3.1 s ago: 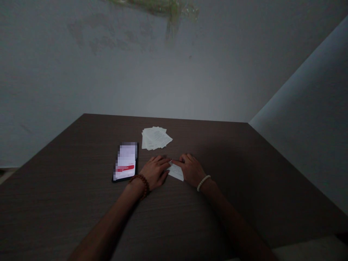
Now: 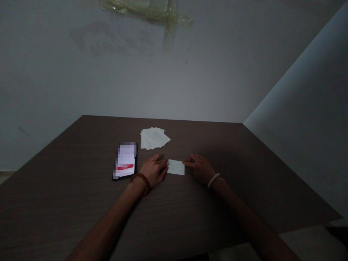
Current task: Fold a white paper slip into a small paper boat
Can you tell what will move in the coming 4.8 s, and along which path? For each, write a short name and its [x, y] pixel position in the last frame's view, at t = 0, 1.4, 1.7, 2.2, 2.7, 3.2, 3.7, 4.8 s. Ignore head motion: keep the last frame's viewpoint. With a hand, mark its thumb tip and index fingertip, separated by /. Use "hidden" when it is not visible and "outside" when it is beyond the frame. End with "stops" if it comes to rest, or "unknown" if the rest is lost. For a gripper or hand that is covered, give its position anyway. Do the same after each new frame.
right hand: [194, 166]/[181, 162] [183, 170]/[179, 169] [183, 170]/[179, 168] [184, 171]/[179, 168] [184, 174]/[174, 170] [193, 170]/[186, 169] [178, 165]/[178, 159] [176, 168]/[176, 161]

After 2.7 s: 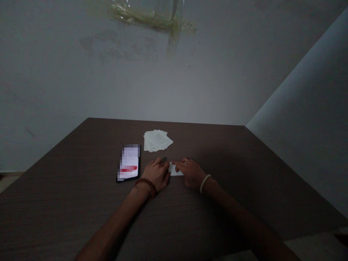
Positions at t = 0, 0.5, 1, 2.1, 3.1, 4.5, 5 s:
left hand: [169, 173]/[169, 169] [169, 174]/[170, 166] [169, 172]/[172, 166] [168, 173]/[172, 164] [168, 174]/[173, 167] [172, 172]/[173, 162] [169, 162]/[169, 165]
right hand: [187, 177]/[177, 173] [196, 172]/[189, 171] [181, 167]/[180, 161] [179, 171]/[179, 163] [177, 178]/[179, 167] [180, 165]/[182, 164] [179, 164]/[181, 166]

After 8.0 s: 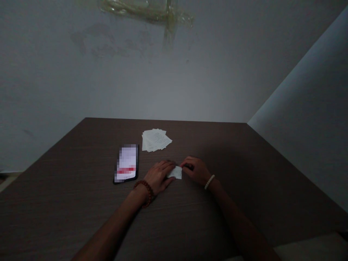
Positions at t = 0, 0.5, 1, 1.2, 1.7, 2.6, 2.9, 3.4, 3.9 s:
white paper slip: [176, 173] [174, 169] [173, 167] [172, 163] [175, 166] [176, 165] [175, 166] [176, 170] [176, 170]
left hand: [174, 178]/[177, 168] [170, 167]/[169, 164] [169, 163]/[167, 164] [167, 162]/[166, 162] [173, 172]/[173, 158] [172, 169]/[174, 168] [172, 167]/[172, 167] stops
right hand: [184, 168]/[180, 168] [181, 164]/[182, 166] [179, 165]/[180, 166] [179, 167]/[180, 167] [180, 166]/[180, 168] [181, 162]/[179, 164] [179, 166]/[177, 161] [178, 167]/[178, 164] [177, 167]/[178, 165]

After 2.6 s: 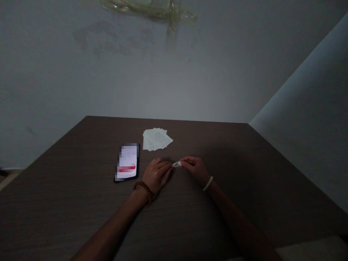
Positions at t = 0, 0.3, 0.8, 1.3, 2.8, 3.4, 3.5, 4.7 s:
white paper slip: [177, 165] [175, 165] [176, 170] [176, 170] [177, 173] stops
right hand: [181, 162]/[180, 163] [179, 165]/[178, 161] [179, 166]/[178, 163] [178, 167]/[178, 164] [180, 166]/[180, 166] [179, 168]/[179, 168] stops

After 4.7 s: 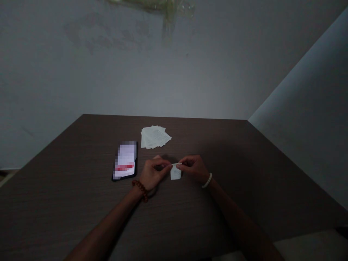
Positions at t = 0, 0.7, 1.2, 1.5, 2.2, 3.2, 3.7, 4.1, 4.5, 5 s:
white paper slip: [176, 172] [174, 171] [174, 173] [175, 173] [175, 174] [175, 175] [171, 175] stops
left hand: [171, 166]/[172, 168] [170, 165]/[171, 167] [171, 164]/[172, 168] [171, 166]/[171, 169] [172, 166]/[171, 167] [171, 167]/[172, 170] [167, 166]/[169, 169] [167, 167]/[169, 169] [167, 167]/[168, 169] [166, 174]/[168, 167]
right hand: [177, 166]/[178, 167] [179, 166]/[179, 166] [179, 165]/[180, 167] [178, 166]/[180, 167] [178, 166]/[179, 167] [175, 167]/[175, 169] [176, 168]/[176, 169] [175, 170]/[174, 170] [176, 172]/[175, 172] [175, 173]/[175, 171]

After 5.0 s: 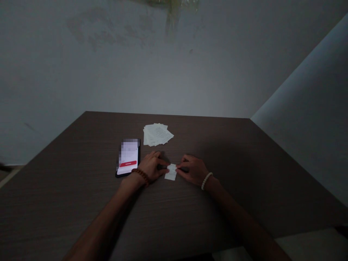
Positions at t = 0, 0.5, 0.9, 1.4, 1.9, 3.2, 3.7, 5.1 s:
left hand: [168, 171]/[170, 164] [168, 172]/[170, 164] [167, 175]/[169, 164] [169, 176]/[170, 163] [171, 169]/[171, 162] [171, 169]/[166, 169] [173, 170]/[170, 172] [172, 168]/[171, 171]
right hand: [177, 170]/[177, 169] [176, 175]/[177, 168] [175, 178]/[177, 167] [179, 173]/[176, 162] [179, 172]/[175, 162] [179, 172]/[176, 162] [179, 169]/[176, 160] [181, 167]/[174, 163]

